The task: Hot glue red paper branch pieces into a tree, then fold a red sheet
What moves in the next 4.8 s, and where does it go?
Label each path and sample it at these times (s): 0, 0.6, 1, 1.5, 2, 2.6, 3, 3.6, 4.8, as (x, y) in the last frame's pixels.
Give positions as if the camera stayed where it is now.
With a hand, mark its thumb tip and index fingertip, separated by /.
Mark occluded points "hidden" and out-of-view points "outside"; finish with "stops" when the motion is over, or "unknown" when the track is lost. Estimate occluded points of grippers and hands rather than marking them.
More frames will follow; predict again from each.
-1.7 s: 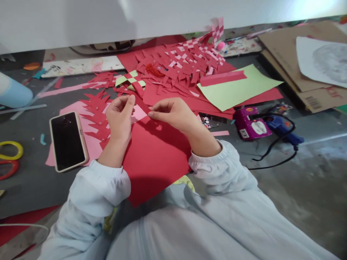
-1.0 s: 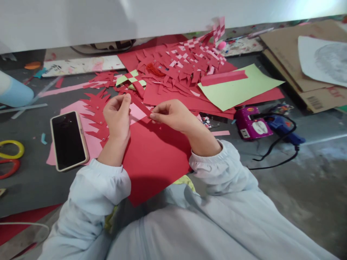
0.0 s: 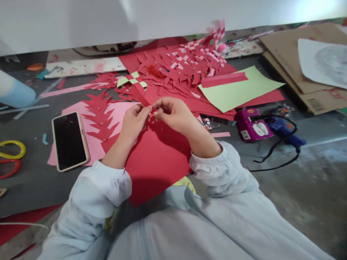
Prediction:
large red paper sheet: (156, 160) (156, 160) (156, 160) (156, 160) (154, 159) (164, 163) hidden hidden (153, 148)
narrow red paper strip: (142, 98) (126, 99) (122, 106) (124, 107) (120, 104) stops
left hand: (150, 105)/(144, 113) (133, 110)/(131, 115) (136, 115)/(133, 120) (144, 118)/(140, 123) (151, 117)/(153, 114) (152, 113)/(154, 112) (150, 98)/(156, 92) unknown
right hand: (153, 115)/(152, 111) (149, 104)/(151, 102) (150, 105)/(152, 103) (168, 93)/(163, 92) (198, 131)/(190, 131) (190, 138)/(192, 135) (215, 135)/(226, 136) unknown

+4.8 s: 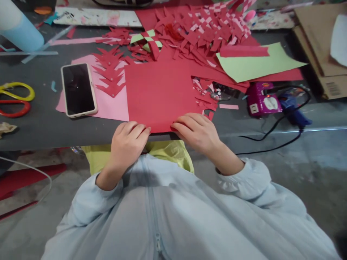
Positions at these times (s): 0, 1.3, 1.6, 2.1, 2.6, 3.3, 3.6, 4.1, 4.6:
large red paper sheet: (160, 97) (156, 89) stops
left hand: (147, 135)/(153, 132) (138, 122)/(139, 124) stops
right hand: (177, 130)/(169, 129) (155, 121)/(161, 125) stops

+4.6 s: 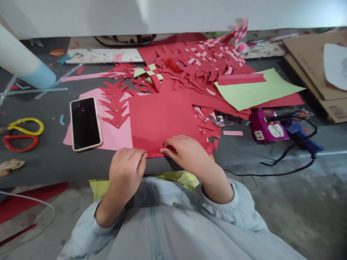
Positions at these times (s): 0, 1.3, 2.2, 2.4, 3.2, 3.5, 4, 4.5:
left hand: (145, 154)/(145, 157) (155, 172)/(157, 154) (154, 173)/(154, 155) (154, 173)/(154, 154) (156, 174)/(151, 158) (155, 175)/(151, 158) (154, 177)/(150, 163) (154, 176)/(149, 160)
right hand: (161, 149)/(167, 152) (162, 145)/(168, 147) (163, 145)/(169, 147) (164, 145)/(169, 147) (151, 148)/(152, 150) (153, 153)/(148, 152) (153, 158)/(150, 160) (152, 151)/(150, 151)

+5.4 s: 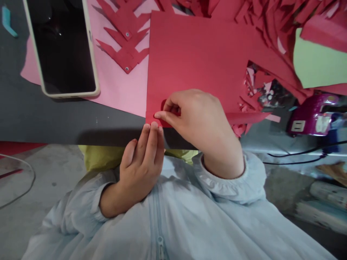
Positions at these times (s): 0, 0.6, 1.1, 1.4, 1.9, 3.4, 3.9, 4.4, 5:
large red paper sheet: (196, 69) (198, 70) (200, 71) (202, 71) (203, 70) (199, 70) (195, 70) (192, 68) (195, 65)
left hand: (162, 148)/(163, 130) (167, 150)/(169, 123) (173, 148)/(169, 119) (175, 148)/(169, 118) (174, 145)/(170, 116) (179, 144)/(177, 120) (176, 143)/(181, 119) (176, 144)/(184, 116) (174, 144)/(191, 115)
right hand: (159, 113)/(164, 117) (172, 112)/(176, 119) (195, 112)/(200, 120) (194, 112)/(199, 120) (194, 110)/(197, 120) (187, 146)/(185, 129) (179, 146)/(190, 119) (180, 143)/(199, 116) (184, 141)/(208, 113)

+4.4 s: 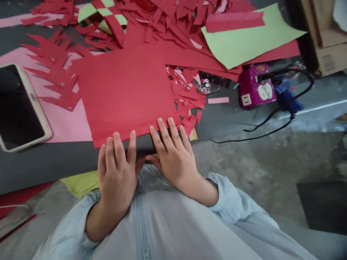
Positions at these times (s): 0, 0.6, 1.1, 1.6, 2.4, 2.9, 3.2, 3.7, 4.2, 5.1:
right hand: (145, 154)/(151, 127) (147, 151)/(156, 123) (148, 151)/(156, 123) (149, 154)/(158, 126) (151, 154)/(158, 126) (150, 153)/(158, 127) (148, 154)/(158, 127) (150, 149)/(157, 126) (149, 150)/(157, 125) (149, 154)/(158, 127)

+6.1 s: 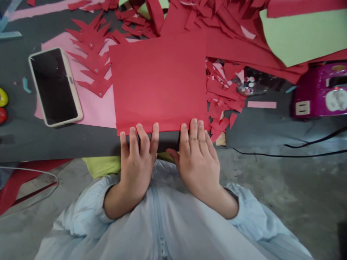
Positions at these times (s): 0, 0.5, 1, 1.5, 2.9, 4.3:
left hand: (153, 148)/(157, 125) (151, 147)/(156, 126) (154, 146)/(156, 124) (155, 145)/(156, 123) (147, 152)/(152, 130) (159, 150)/(173, 128)
right hand: (168, 148)/(183, 124) (168, 147)/(183, 123) (166, 146)/(183, 123) (164, 147)/(184, 122) (155, 154)/(159, 129) (195, 145)/(208, 126)

